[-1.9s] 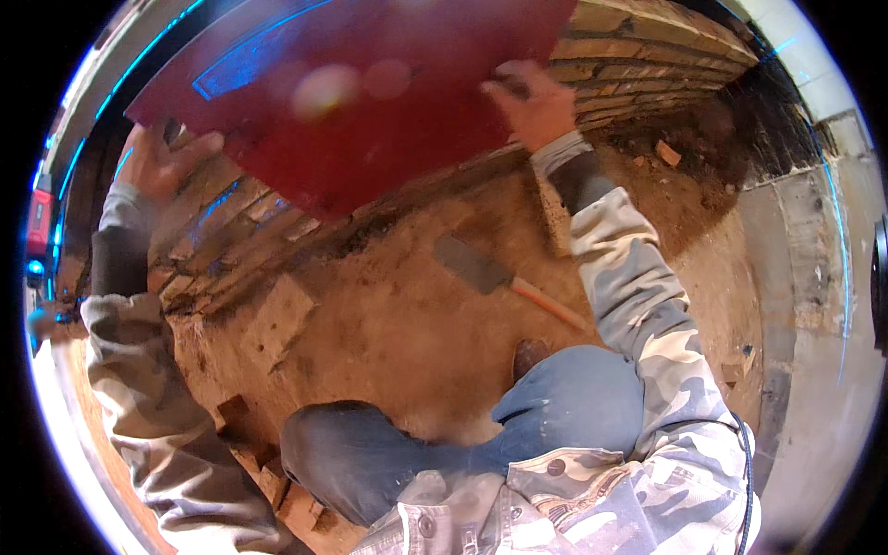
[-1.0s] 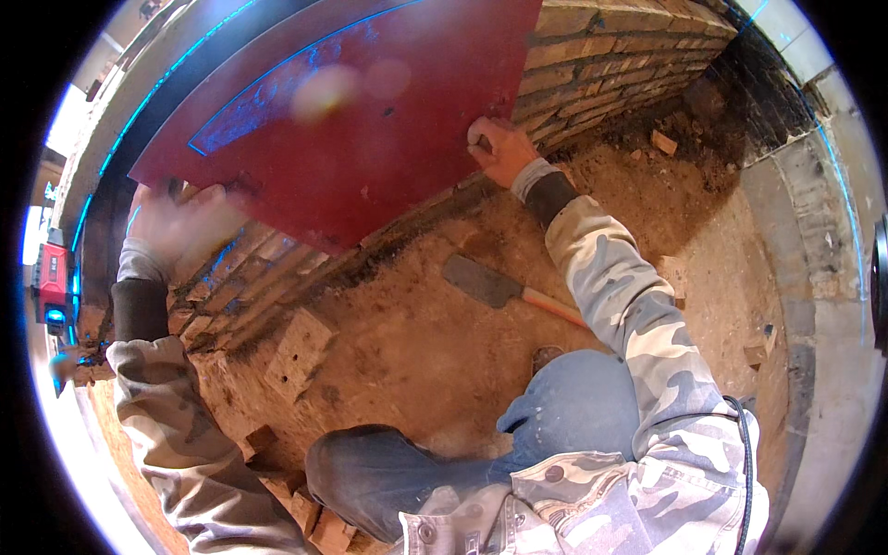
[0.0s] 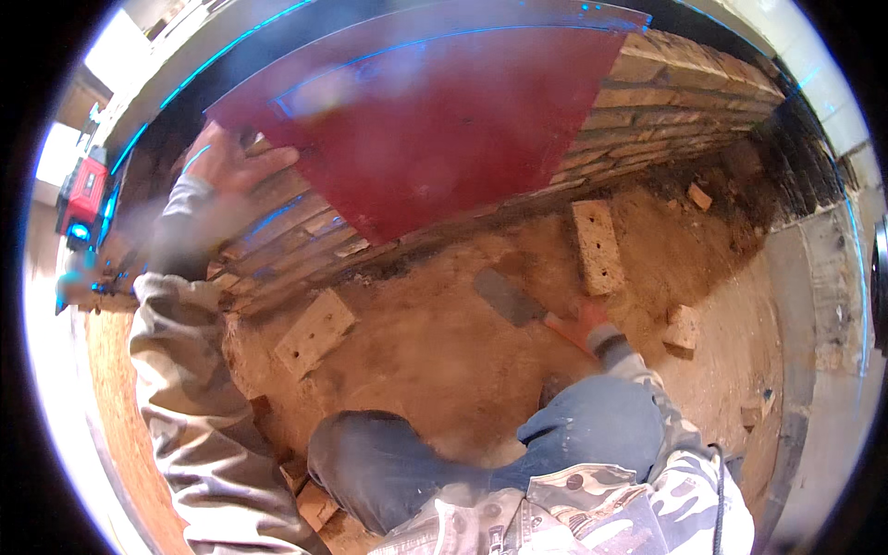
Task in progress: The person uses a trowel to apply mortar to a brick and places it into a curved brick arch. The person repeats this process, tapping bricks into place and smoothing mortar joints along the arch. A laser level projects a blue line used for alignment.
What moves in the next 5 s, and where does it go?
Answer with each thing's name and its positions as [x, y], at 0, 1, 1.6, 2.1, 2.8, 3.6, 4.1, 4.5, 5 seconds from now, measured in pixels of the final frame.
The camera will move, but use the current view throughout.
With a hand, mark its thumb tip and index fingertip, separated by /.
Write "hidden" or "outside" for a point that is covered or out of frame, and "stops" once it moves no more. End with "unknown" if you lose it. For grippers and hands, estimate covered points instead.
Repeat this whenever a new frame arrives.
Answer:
red metal panel: [430, 118] [429, 115] [434, 108] [441, 105] [445, 115] [452, 105] [441, 108] [445, 116] [440, 109]
brick trowel with orange handle: [536, 312] [582, 286] [583, 241] [588, 243] [586, 241] [605, 212] [573, 261] [558, 287] [506, 341]
left hand: [288, 156]/[282, 97] [282, 159]/[265, 113] [293, 167]/[272, 126] [385, 231]/[364, 232] [425, 130]/[420, 173] [411, 132]/[423, 175] [438, 128]/[435, 174] [435, 127]/[432, 173] [425, 131]/[428, 173]
right hand: [557, 320]/[568, 309] [592, 320]/[586, 343] [589, 277]/[582, 309] [587, 274]/[585, 302] [579, 277]/[576, 262] [588, 251]/[589, 230] [571, 293]/[567, 276] [552, 314]/[553, 299] [576, 253]/[612, 225]

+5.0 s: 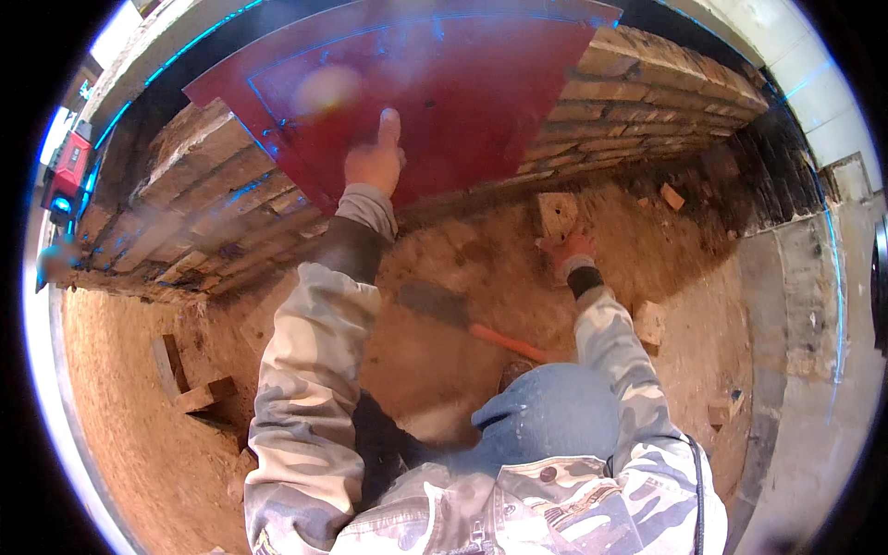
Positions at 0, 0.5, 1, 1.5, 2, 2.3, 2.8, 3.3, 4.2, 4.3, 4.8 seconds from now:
red metal panel: [409, 94] [410, 94] [405, 97] [402, 94] [406, 122] [341, 128] stops
brick trowel with orange handle: [465, 322] [465, 322] [465, 322] [465, 322] [465, 322] [467, 325] [465, 323] [475, 338] [440, 377] [465, 371] [483, 456]
brick with three holes: [558, 226] [534, 232] [497, 205] [496, 212] [473, 222] stops
brick with three holes: [280, 313] [280, 313] [280, 313] [280, 313] [280, 313] [280, 313] [280, 313] [280, 313] [275, 348] [276, 374] [407, 445]
left hand: [393, 115]/[395, 156] [395, 116]/[396, 158] [389, 116]/[399, 161] [395, 117]/[397, 155] [403, 117]/[403, 153] [382, 206]/[373, 205] [283, 415]/[309, 402] [295, 422]/[309, 432] [288, 377]/[259, 328] [293, 394]/[268, 351] [421, 466]/[381, 405]
right hand: [541, 242]/[578, 217] [515, 259]/[554, 224] [470, 234]/[523, 205] [480, 242]/[526, 203] [501, 287]/[510, 279] [493, 348]/[499, 331] [492, 333]/[505, 324] [501, 350]/[511, 340] [461, 393]/[466, 385] [466, 391]/[475, 384] [523, 464]/[536, 481]

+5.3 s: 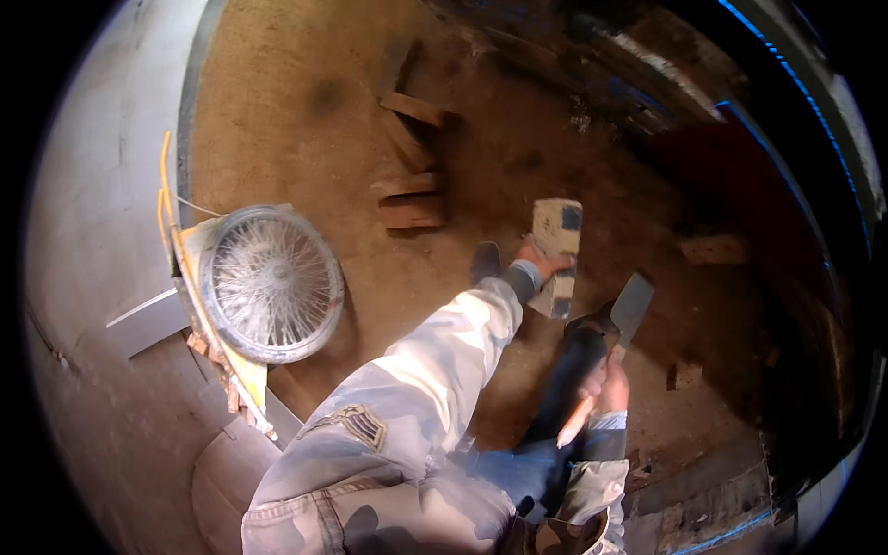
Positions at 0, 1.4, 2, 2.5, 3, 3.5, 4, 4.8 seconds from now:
brick trowel with orange handle: [616, 344] [606, 310] [605, 446] outside outside outside [606, 537] [540, 469]
brick with three holes: [556, 257] [569, 194] stops
solid rough tan brick: [404, 185] [442, 179] outside outside hidden hidden hidden [623, 536]
left hand: [570, 262]/[546, 239] [427, 188]/[425, 172] [577, 289]/[640, 269] [666, 542]/[669, 524] [726, 509]/[703, 516] [713, 528]/[683, 540] outside [641, 504]/[627, 500]
right hand: [620, 350]/[605, 367] [606, 342]/[594, 355] [590, 448]/[578, 455] outside outside outside [590, 538]/[572, 532] [524, 473]/[517, 470]

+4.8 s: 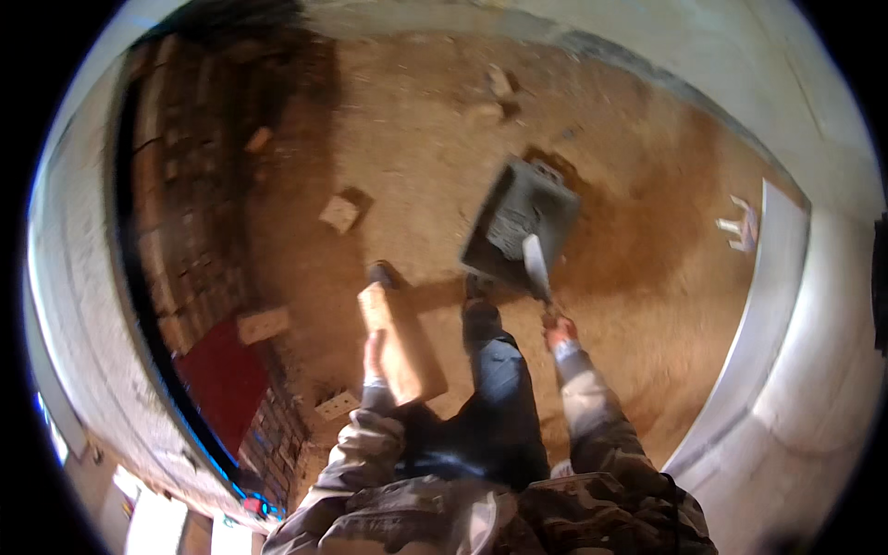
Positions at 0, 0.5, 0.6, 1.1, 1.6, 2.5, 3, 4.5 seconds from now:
brick trowel with orange handle: [542, 291] [544, 236] [527, 216] [530, 285] [532, 281] [535, 273] [544, 280] [521, 287]
solid rough tan brick: [402, 344] [413, 317] [412, 317] [440, 332] [436, 319] stops
left hand: [374, 340]/[400, 329] [399, 311]/[418, 314] [404, 307]/[408, 304] [420, 309]/[426, 302] [424, 306]/[420, 301] [431, 306]/[428, 296] stops
right hand: [546, 318]/[550, 323] [551, 249]/[551, 245] [535, 234]/[533, 221] [533, 301]/[526, 292] [557, 264]/[555, 255] [538, 290]/[541, 274] [551, 298]/[550, 282] [533, 294]/[535, 284]

